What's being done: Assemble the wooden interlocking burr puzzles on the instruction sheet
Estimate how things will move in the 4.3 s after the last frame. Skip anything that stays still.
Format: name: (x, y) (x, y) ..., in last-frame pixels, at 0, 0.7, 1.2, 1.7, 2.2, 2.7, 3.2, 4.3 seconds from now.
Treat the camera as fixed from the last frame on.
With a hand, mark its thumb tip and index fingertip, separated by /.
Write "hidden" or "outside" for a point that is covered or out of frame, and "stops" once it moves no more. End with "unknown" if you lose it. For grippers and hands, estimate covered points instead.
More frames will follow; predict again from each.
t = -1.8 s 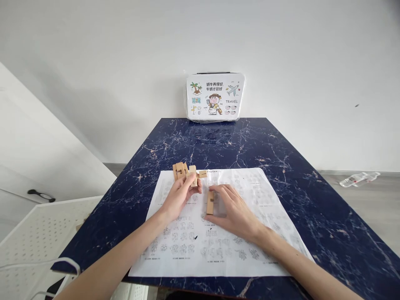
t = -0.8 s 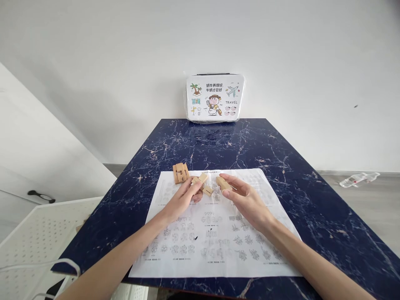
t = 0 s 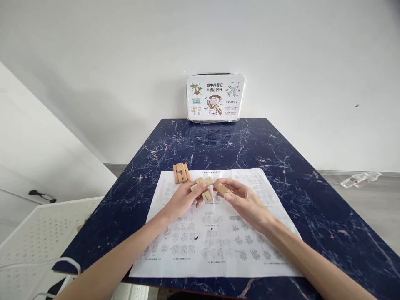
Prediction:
pale notched wooden bar: (222, 189) (221, 193) (218, 193) (216, 198) (216, 200) (215, 197) (216, 199) (221, 181)
pale notched wooden bar: (202, 184) (202, 183) (203, 185) (204, 190) (207, 196) (206, 194) (212, 196) (219, 180)
pale notched wooden bar: (207, 194) (208, 195) (209, 197) (211, 203) (212, 208) (211, 205) (214, 206) (220, 185)
left hand: (207, 183)/(208, 195) (205, 182)/(209, 194) (207, 185)/(206, 199) (210, 191)/(204, 203) (212, 196)/(202, 206) (214, 198)/(214, 186) (223, 222)/(219, 189) (217, 209)/(205, 168)
right hand: (225, 195)/(218, 182) (222, 198)/(215, 183) (221, 199)/(214, 183) (217, 203)/(210, 189) (217, 211)/(209, 198) (216, 206)/(208, 195) (219, 203)/(212, 195) (230, 178)/(223, 196)

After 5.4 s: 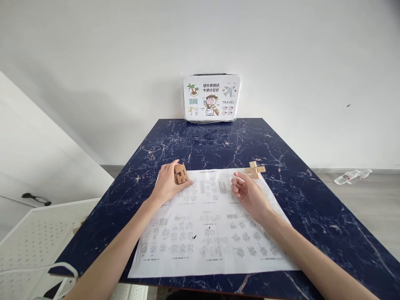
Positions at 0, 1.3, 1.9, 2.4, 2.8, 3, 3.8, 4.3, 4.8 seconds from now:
brown notched wooden slat: (180, 172) (195, 188) (199, 189) (195, 178) (205, 194) (208, 188) (215, 179) (216, 188) (214, 189)
brown wooden slat with oval slot: (185, 174) (203, 192) (207, 193) (210, 195) (210, 199) (210, 199) (202, 179) (206, 184) (206, 187)
brown wooden slat with C-shaped cutout: (178, 178) (193, 193) (197, 195) stops
left hand: (193, 182)/(182, 160) (206, 210)/(202, 174) (205, 210)/(204, 177) (198, 183)/(199, 167) (211, 207)/(208, 174) (216, 222)/(211, 174) (209, 195)/(199, 165) (210, 202)/(207, 169) (210, 208)/(208, 171)
right hand: (235, 172)/(239, 179) (221, 181)/(224, 189) (213, 200)/(212, 188) (210, 207)/(207, 182) (213, 199)/(205, 186) (218, 192)/(210, 190) (225, 180)/(220, 190) (222, 184)/(224, 198) (221, 187)/(223, 199)

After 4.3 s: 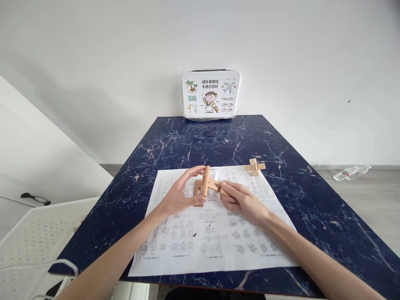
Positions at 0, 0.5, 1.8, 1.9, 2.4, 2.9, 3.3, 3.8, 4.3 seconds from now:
brown notched wooden slat: (215, 186) (213, 187) (210, 188) (210, 188) (206, 188) (206, 188) (204, 197) (185, 174) (183, 172)
brown wooden slat with oval slot: (206, 182) (206, 185) (210, 188) (210, 189) (212, 191) (215, 199) (218, 207) (196, 172) (193, 170)
left hand: (209, 200)/(206, 167) (209, 206)/(207, 169) (211, 210)/(210, 172) (212, 211)/(211, 174) (213, 215)/(213, 176) (210, 197)/(217, 187) (213, 206)/(213, 198) (196, 175)/(195, 177) (193, 171)/(195, 170)
right hand: (222, 182)/(223, 196) (221, 185)/(223, 197) (219, 186)/(225, 200) (218, 186)/(224, 201) (217, 187)/(224, 201) (216, 193)/(224, 205) (214, 198)/(217, 210) (214, 190)/(212, 195) (203, 215)/(195, 199)

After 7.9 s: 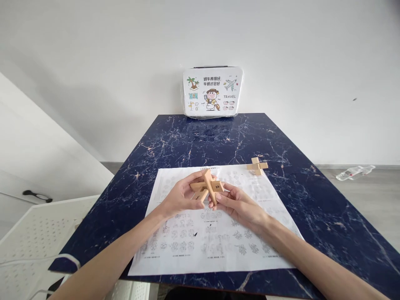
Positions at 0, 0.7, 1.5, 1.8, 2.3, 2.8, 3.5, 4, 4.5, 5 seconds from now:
pale notched wooden bar: (257, 166) (257, 166) (257, 166) (257, 166) (257, 166) (257, 166) (257, 166) (256, 166) (268, 156) (215, 184)
pale notched wooden bar: (257, 166) (257, 166) (257, 166) (257, 166) (257, 166) (257, 166) (257, 166) (256, 166) (268, 156) (215, 184)
pale notched wooden bar: (257, 166) (257, 166) (257, 166) (257, 166) (257, 166) (257, 166) (257, 166) (256, 166) (269, 156) (217, 185)
brown notched wooden slat: (204, 194) (202, 198) (226, 170) (240, 165) stops
brown wooden slat with oval slot: (208, 186) (210, 190) (226, 169) (240, 165) stops
brown wooden slat with C-shaped cutout: (210, 189) (206, 189) (225, 169) (240, 165) stops
left hand: (206, 207)/(212, 172) (210, 217)/(214, 176) (190, 170)/(199, 162) (188, 168)/(196, 165) (195, 171)/(190, 185) (194, 170)/(190, 183) (191, 169)/(187, 180) (189, 168)/(186, 180) (190, 169)/(187, 180) (212, 194)/(209, 177)
right hand: (215, 196)/(208, 189) (213, 199)/(208, 191) (225, 178)/(223, 179) (237, 170)/(238, 168) (223, 180)/(224, 187) (232, 171)/(231, 181) (281, 154)/(276, 165) (259, 159)/(262, 163) (278, 152)/(278, 154) (224, 186)/(223, 182)

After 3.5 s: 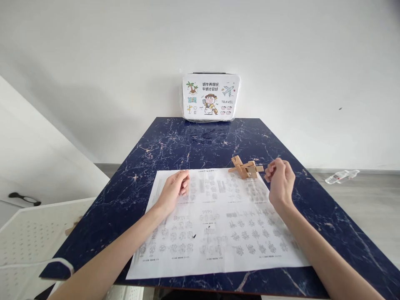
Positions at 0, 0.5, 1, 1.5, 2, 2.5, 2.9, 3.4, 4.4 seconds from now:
pale notched wooden bar: (253, 169) (253, 170) (265, 160) (216, 186) (208, 190) (206, 191) (208, 192) (209, 194) (210, 196)
pale notched wooden bar: (253, 169) (253, 170) (265, 160) (216, 186) (208, 190) (206, 191) (208, 192) (209, 194) (210, 196)
pale notched wooden bar: (253, 169) (253, 170) (266, 160) (217, 187) (209, 190) (206, 191) (208, 192) (209, 194) (210, 196)
left hand: (191, 171)/(187, 183) (190, 171)/(186, 182) (191, 171)/(187, 182) (212, 196)/(209, 179) (215, 206)/(210, 179) (213, 203)/(212, 182) (216, 205)/(212, 182) (214, 207)/(213, 183) (215, 206)/(219, 187)
right hand: (276, 159)/(272, 169) (256, 163)/(259, 166) (274, 156)/(274, 158) (223, 188)/(223, 185) (216, 194)/(214, 188) (216, 195)/(214, 190) (216, 194)/(215, 192) (217, 195)/(214, 191) (218, 193)/(224, 204)

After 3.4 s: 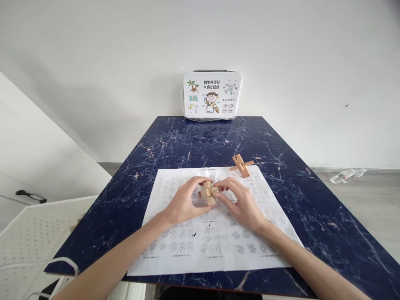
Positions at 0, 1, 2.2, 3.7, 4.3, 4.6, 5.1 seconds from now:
pale notched wooden bar: (209, 193) (210, 195) (206, 188) (195, 182) stops
pale notched wooden bar: (209, 193) (210, 195) (208, 188) (215, 175) (212, 190) (212, 191) (219, 177)
pale notched wooden bar: (209, 193) (210, 195) (208, 188) (212, 174) (208, 189) (208, 201) (179, 171)
left hand: (214, 207)/(213, 182) (215, 205)/(219, 186) (214, 204)/(211, 177) (204, 190)/(196, 175) (213, 204)/(211, 176) (217, 211)/(213, 187) (190, 177)/(182, 167)
right hand: (217, 194)/(214, 190) (218, 192)/(224, 203) (222, 189)/(220, 187) (224, 183)/(223, 190) (221, 189)/(223, 199) (222, 190)/(223, 199) (224, 181)/(228, 185)

